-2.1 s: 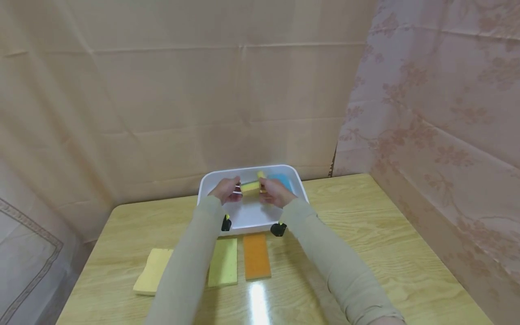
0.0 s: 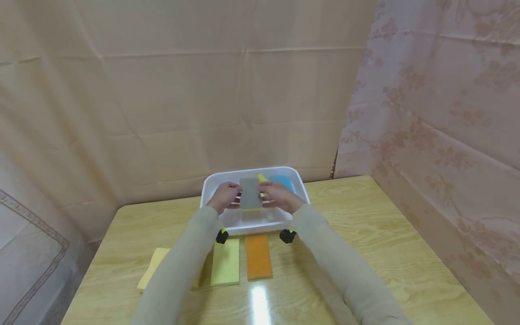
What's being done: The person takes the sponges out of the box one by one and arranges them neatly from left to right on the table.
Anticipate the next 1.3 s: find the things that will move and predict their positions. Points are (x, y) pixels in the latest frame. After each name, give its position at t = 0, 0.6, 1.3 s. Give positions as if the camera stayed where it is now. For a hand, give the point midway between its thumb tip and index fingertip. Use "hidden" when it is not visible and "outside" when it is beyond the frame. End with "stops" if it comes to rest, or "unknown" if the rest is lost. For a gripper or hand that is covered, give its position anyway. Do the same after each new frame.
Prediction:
gray and yellow scouring sponge: (250, 193) (254, 195) (264, 204)
left hand: (243, 189) (245, 189) (254, 198)
right hand: (258, 187) (265, 186) (277, 194)

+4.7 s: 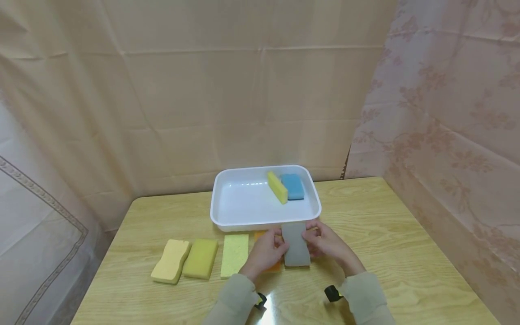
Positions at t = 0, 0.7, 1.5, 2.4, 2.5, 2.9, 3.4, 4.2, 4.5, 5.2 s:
left hand: (287, 240) (286, 244) (284, 245) (286, 246) (286, 245) (286, 246) (285, 248) (280, 229) (275, 211) (265, 193)
right hand: (304, 232) (301, 235) (299, 237) (299, 238) (299, 238) (300, 237) (300, 238) (300, 211) (299, 198) (293, 184)

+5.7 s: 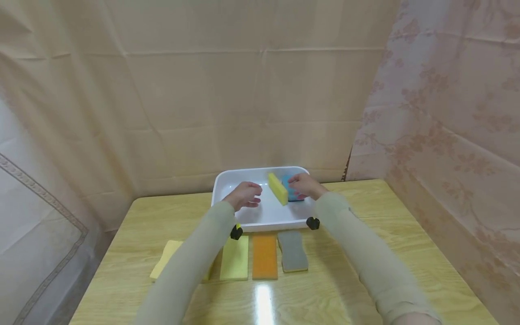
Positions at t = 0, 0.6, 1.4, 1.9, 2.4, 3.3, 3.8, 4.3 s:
yellow rectangular sponge: (278, 189) (278, 189) (273, 190) (269, 193) (268, 196) (268, 195) stops
left hand: (262, 191) (266, 189) (269, 190) (263, 199) (259, 204) (257, 195) (262, 189) (261, 188)
right hand: (289, 185) (286, 184) (281, 191) (279, 197) (278, 194) (278, 188) stops

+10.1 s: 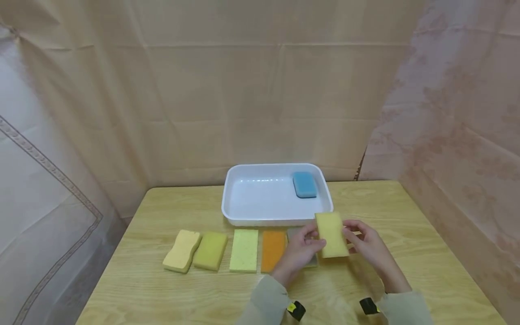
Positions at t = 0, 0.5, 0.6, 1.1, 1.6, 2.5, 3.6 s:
yellow rectangular sponge: (331, 235) (336, 241) (337, 242) (334, 245) (332, 247) (332, 246) (327, 249)
left hand: (324, 231) (331, 238) (331, 240) (324, 240) (321, 242) (320, 244) (316, 227)
right hand: (342, 225) (345, 232) (345, 234) (342, 236) (339, 241) (339, 240) (331, 232)

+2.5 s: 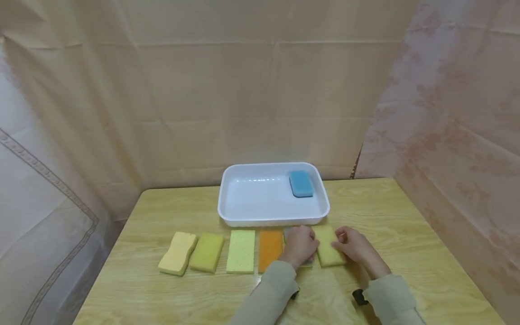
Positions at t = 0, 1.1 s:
left hand: (317, 244) (312, 227)
right hand: (336, 239) (328, 232)

